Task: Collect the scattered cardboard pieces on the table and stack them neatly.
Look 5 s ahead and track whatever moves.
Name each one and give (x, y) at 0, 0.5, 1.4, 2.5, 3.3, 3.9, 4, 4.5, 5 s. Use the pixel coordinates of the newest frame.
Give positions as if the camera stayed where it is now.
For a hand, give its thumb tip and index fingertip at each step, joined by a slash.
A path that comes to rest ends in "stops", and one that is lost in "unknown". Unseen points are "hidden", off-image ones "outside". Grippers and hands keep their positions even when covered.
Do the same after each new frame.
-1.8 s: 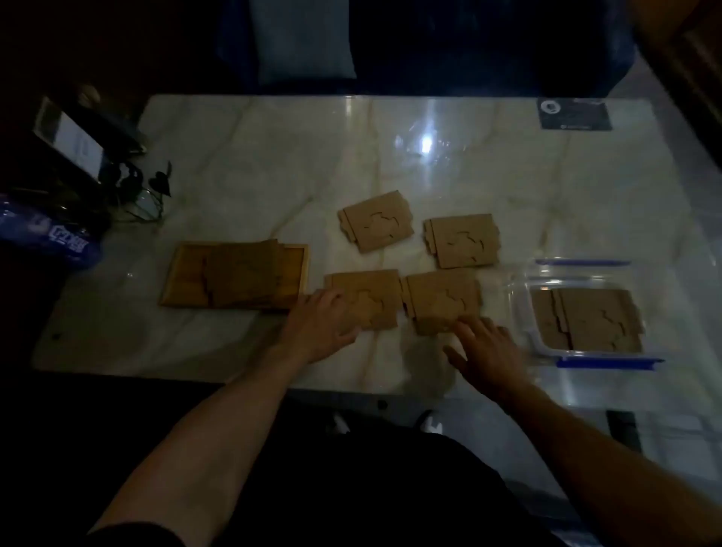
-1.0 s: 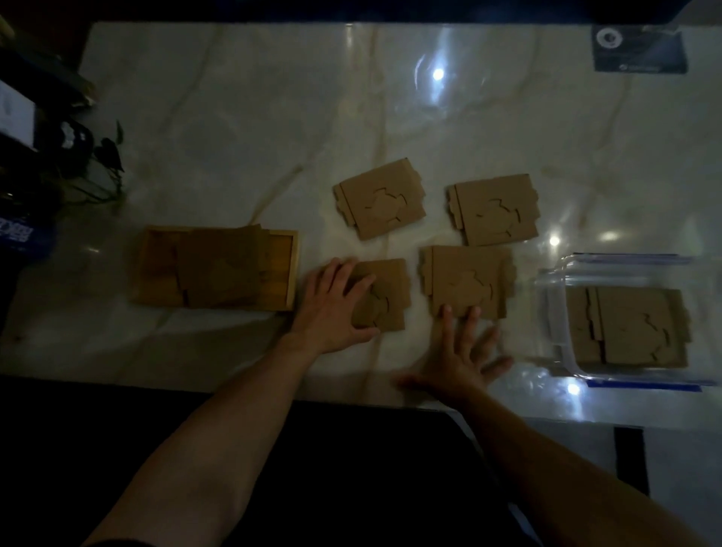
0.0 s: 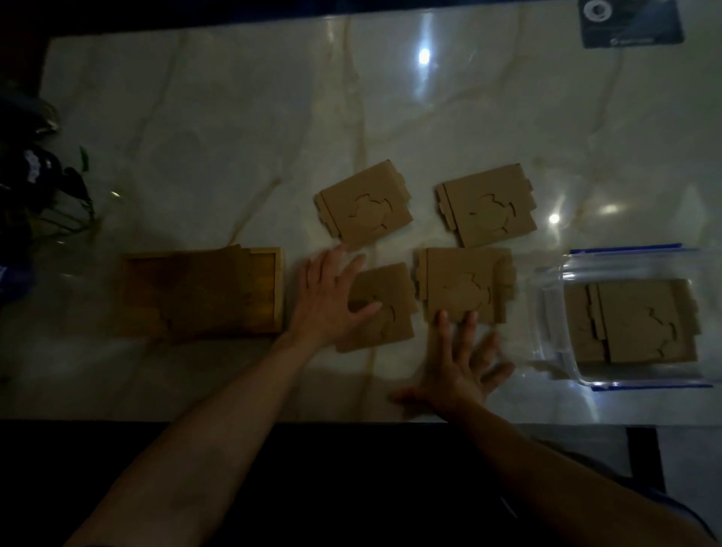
brown cardboard piece: (364, 205) (371, 202) (364, 282) (379, 304) (392, 312) (392, 312) (392, 312) hidden hidden
brown cardboard piece: (464, 284) (464, 284) (464, 284) (464, 284) (470, 285) (477, 247) (462, 239) (380, 297) (373, 306)
left hand: (379, 300)/(359, 251) (380, 245)/(369, 184) (369, 326)/(363, 260) (375, 350)/(376, 282) (456, 264)/(453, 240) (456, 221)/(457, 216) (436, 214)/(441, 207) (354, 275)/(362, 262) (347, 284)/(348, 273)

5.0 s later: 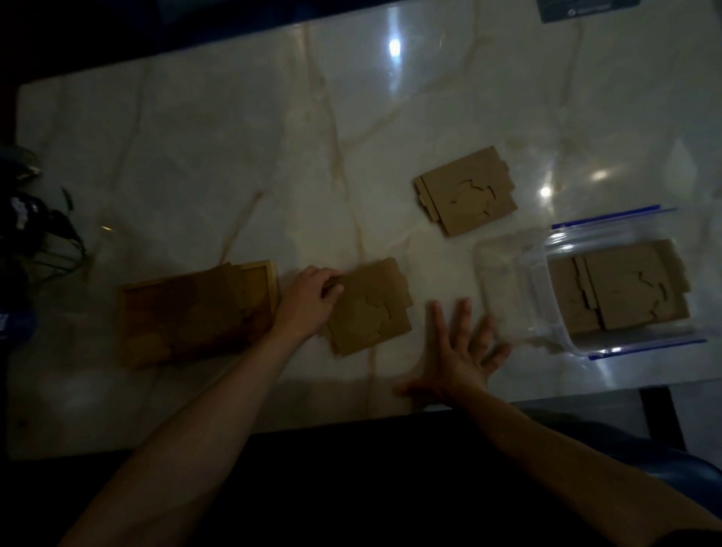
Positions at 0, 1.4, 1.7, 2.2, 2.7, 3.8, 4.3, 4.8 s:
brown cardboard piece: (465, 191) (465, 191) (477, 186) (464, 195) (413, 222) (361, 307) stops
left hand: (339, 287)/(339, 276) (441, 226)/(434, 191) (476, 232)/(464, 174) (459, 241)/(454, 183) (412, 270)/(412, 214) (357, 353)/(358, 297) (361, 353)/(349, 289) (338, 322)/(305, 304)
right hand: (389, 396)/(433, 305) (392, 389)/(435, 306) (393, 393)/(435, 308) (393, 394)/(435, 308) (394, 393)/(435, 303) (388, 393)/(432, 305) (390, 391)/(434, 306) (402, 344)/(443, 298)

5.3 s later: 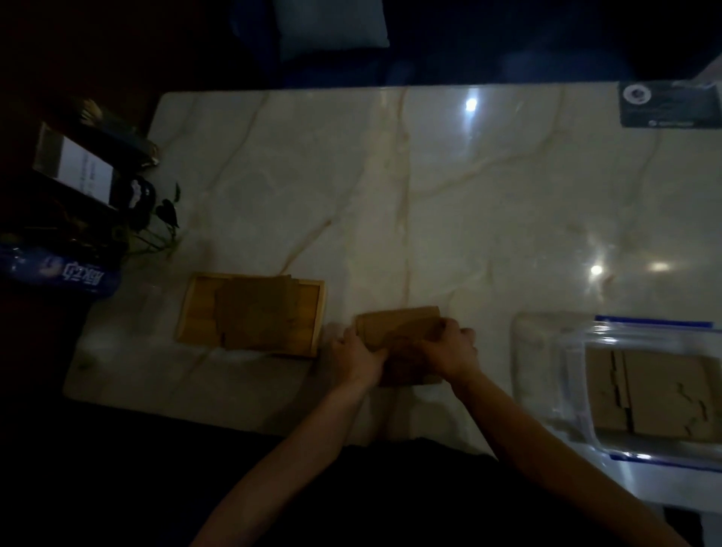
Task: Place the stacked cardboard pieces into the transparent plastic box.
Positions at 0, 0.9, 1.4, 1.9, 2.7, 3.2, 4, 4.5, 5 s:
brown cardboard piece: (398, 342) (428, 357) (426, 355) (427, 369) (431, 374) (424, 372) (423, 368) (424, 373) (427, 375)
left hand: (386, 346)/(358, 330) (401, 361)/(396, 341) (399, 359)/(397, 338) (397, 375)/(399, 359) (400, 379)/(399, 363) (400, 377)/(395, 351) (381, 391)/(350, 334) (397, 396)/(389, 354) (423, 377)/(420, 368)
right hand: (412, 339)/(440, 324) (455, 372)/(455, 353) (451, 370)/(455, 354) (454, 379)/(456, 367) (452, 389)/(457, 368) (425, 379)/(437, 367) (431, 380)/(445, 370) (433, 383)/(447, 374) (434, 377)/(443, 370)

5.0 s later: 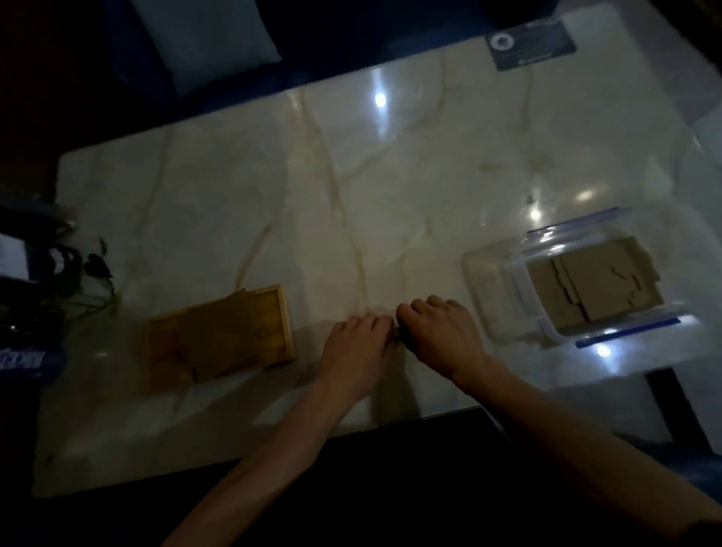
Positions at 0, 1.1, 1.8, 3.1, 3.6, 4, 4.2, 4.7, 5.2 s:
brown cardboard piece: (397, 332) (401, 328) (400, 317) (382, 324) (408, 324) (512, 312) (576, 294) (584, 277) (570, 292)
left hand: (394, 334)/(390, 328) (397, 340)/(385, 331) (393, 329)/(381, 316) (365, 350)/(341, 315) (371, 334)/(356, 309) (488, 316)/(475, 301) (557, 298)/(540, 281) (607, 267)/(588, 255) (578, 275)/(530, 278)
right hand: (406, 333)/(410, 323) (425, 356)/(446, 306) (434, 353)/(442, 296) (401, 335)/(405, 319) (428, 334)/(440, 310) (566, 309)/(580, 272) (632, 285)/(662, 244) (636, 259)/(643, 236) (614, 269)/(626, 258)

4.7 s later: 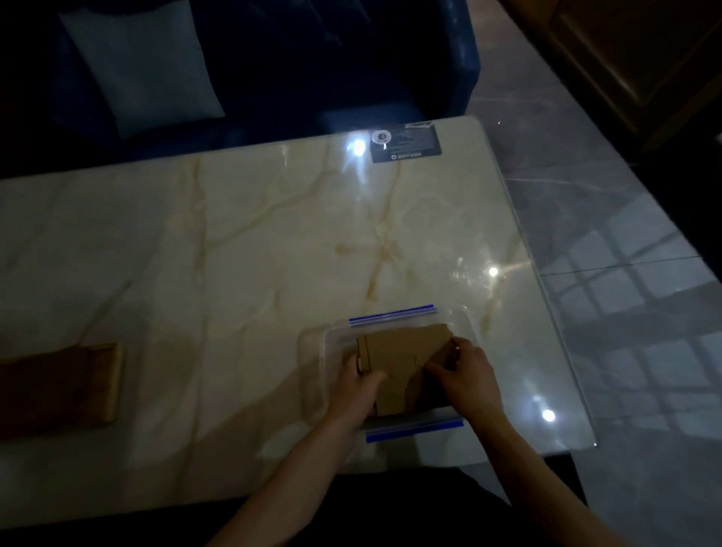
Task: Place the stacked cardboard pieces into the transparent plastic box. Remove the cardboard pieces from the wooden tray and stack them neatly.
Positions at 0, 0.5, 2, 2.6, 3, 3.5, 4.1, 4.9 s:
left hand: (387, 369)/(383, 354) (381, 369)/(354, 364) (237, 463)/(241, 449) (109, 497)/(122, 473) (58, 493)/(75, 466) outside (25, 391)/(7, 383) (28, 410)/(8, 394)
right hand: (424, 363)/(445, 338) (417, 367)/(437, 356) (291, 454)/(295, 425) (245, 453)/(261, 426) (123, 465)/(132, 436) (73, 392)/(95, 369) (60, 385)/(88, 370) (58, 399)/(73, 380)

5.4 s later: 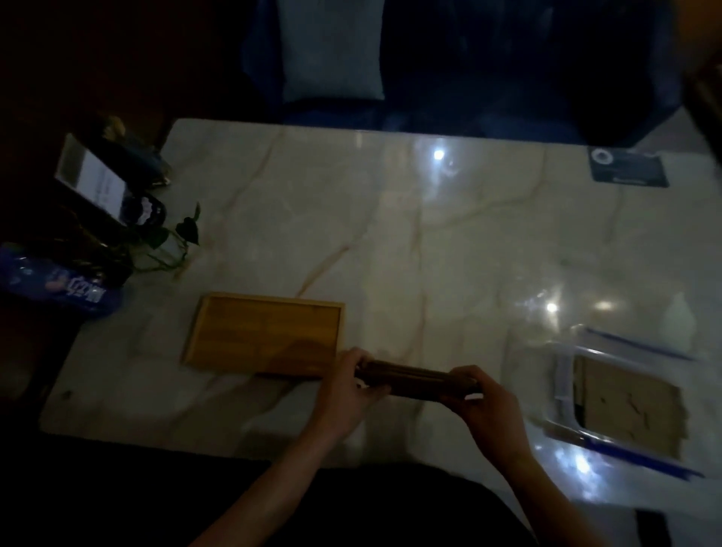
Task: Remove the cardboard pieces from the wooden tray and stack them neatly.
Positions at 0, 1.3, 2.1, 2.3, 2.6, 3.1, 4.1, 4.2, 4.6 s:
stack of brown cardboard pieces: (415, 381) (459, 371) (458, 373) (459, 372) (461, 370) (445, 357) (457, 362) stops
left hand: (387, 389)/(375, 365) (438, 379)/(435, 357) (437, 398)/(426, 344) (394, 371)/(362, 331) (445, 383)/(446, 353) (441, 362)/(439, 350) (435, 371)/(438, 358) stops
right hand: (438, 398)/(447, 384) (481, 386)/(472, 368) (469, 380)/(471, 372) (469, 380)/(471, 372) (467, 372)/(472, 367) (450, 359)/(456, 355) (517, 357)/(499, 339) (541, 355)/(527, 340) (480, 382)/(487, 335)

